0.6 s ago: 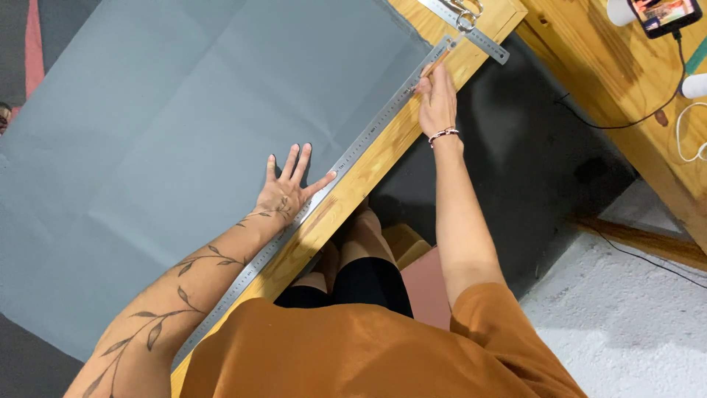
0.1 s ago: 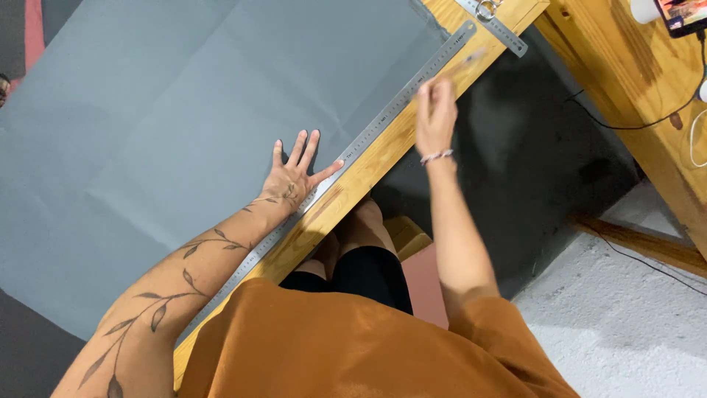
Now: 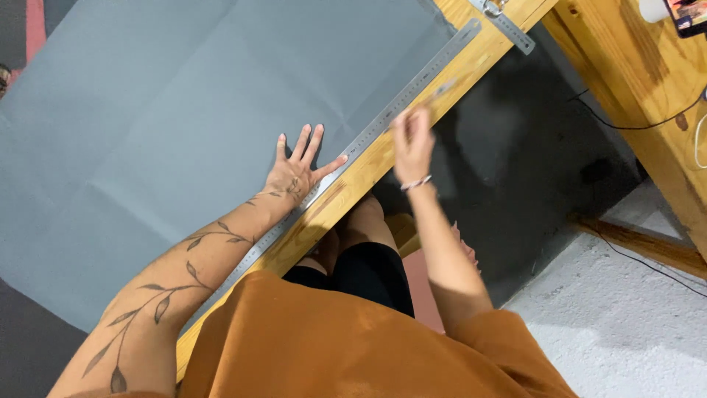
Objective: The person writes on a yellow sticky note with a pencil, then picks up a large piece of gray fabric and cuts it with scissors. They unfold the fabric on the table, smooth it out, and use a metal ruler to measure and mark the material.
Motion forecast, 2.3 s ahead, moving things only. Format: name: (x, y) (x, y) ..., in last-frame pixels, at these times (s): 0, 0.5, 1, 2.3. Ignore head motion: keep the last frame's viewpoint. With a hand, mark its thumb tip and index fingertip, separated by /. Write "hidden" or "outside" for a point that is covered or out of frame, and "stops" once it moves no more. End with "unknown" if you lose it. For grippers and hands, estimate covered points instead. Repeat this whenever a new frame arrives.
wooden pencil with silver cap: (426, 103) (345, 188) (337, 200) (430, 115)
right hand: (400, 114)/(402, 125) (326, 195)/(332, 188) (318, 206)/(322, 200) (406, 117)/(409, 115)

